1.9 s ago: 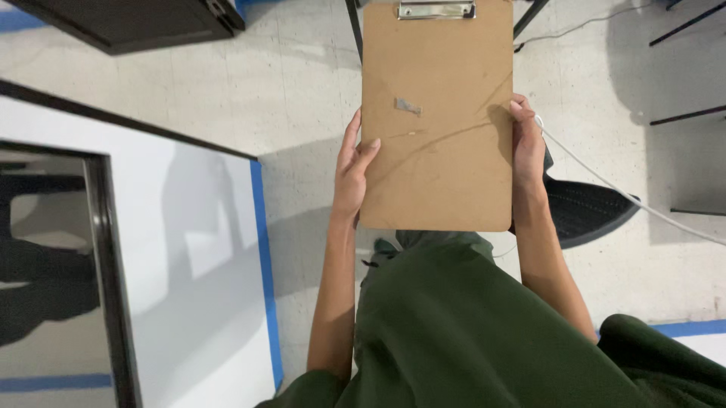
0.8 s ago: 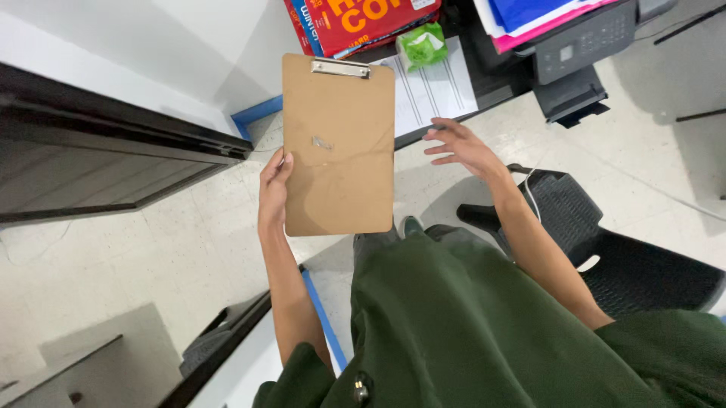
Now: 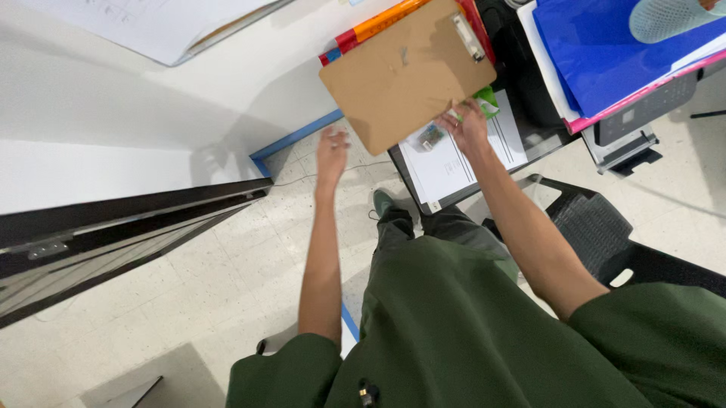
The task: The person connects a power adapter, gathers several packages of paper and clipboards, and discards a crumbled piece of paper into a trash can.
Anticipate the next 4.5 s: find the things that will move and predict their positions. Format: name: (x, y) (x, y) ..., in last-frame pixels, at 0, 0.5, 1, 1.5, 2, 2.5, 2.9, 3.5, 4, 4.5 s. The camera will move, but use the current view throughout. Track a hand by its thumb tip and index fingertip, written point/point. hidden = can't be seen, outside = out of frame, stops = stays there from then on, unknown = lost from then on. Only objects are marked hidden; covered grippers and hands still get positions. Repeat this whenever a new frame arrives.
brown clipboard: (408, 75) (410, 54) (408, 65) (360, 57) stops
white printed paper sheets: (463, 156) (463, 156) (463, 156) (472, 150) (466, 152) (420, 128) (450, 98) (467, 91) (494, 78) (520, 87)
green tissue pack: (485, 102) (485, 102) (485, 102) (485, 102) (485, 98) (506, 109) stops
left hand: (341, 133)/(334, 125) (359, 111)/(355, 105) (356, 114)/(352, 109) (413, 149)/(413, 132) (428, 154)/(419, 143) (373, 153)/(362, 151) (397, 157)/(393, 152) (405, 163)/(399, 155) (440, 160)/(434, 146) (488, 134)/(492, 128)
right hand: (456, 101)/(457, 95) (455, 80)/(455, 80) (471, 79)/(465, 82) (420, 155)/(429, 115) (462, 149)/(463, 112) (485, 162)/(480, 134) (475, 153)/(477, 137) (464, 136)/(463, 131) (569, 73)/(577, 44) outside

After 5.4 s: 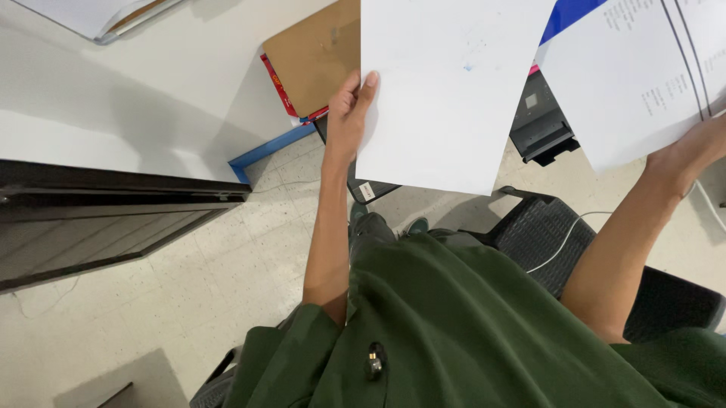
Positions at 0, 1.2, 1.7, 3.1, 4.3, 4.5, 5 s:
white printed paper sheets: (445, 85) (513, 176) (655, 356) outside outside outside outside
left hand: (373, 79)/(386, 72) (476, 149)/(487, 105) (641, 338)/(663, 340) outside outside outside outside
right hand: outside/(707, 61) (600, 212)/(589, 182) (639, 349)/(712, 348) outside outside outside outside

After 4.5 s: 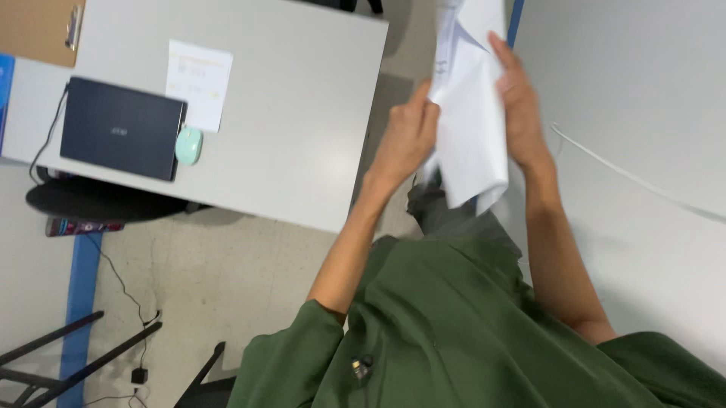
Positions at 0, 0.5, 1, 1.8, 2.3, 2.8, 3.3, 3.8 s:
white printed paper sheets: (468, 108) outside outside outside outside outside outside outside
left hand: (428, 97)/(436, 71) outside outside outside outside outside outside outside
right hand: (503, 80)/(496, 39) outside outside outside outside outside outside unknown

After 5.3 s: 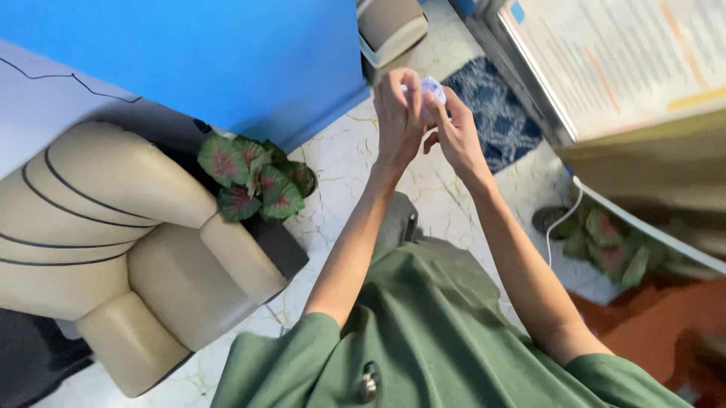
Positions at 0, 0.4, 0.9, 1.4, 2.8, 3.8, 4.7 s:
white printed paper sheets: (427, 97) (401, 40) hidden hidden hidden hidden hidden
left hand: (416, 85)/(409, 85) (381, 17)/(370, 16) (380, 19)/(366, 19) (408, 37)/(385, 27) (385, 38)/(381, 0) outside (344, 229)/(290, 148)
right hand: (434, 95)/(420, 97) (408, 38)/(408, 41) (388, 62)/(376, 51) (443, 18)/(429, 9) outside outside outside

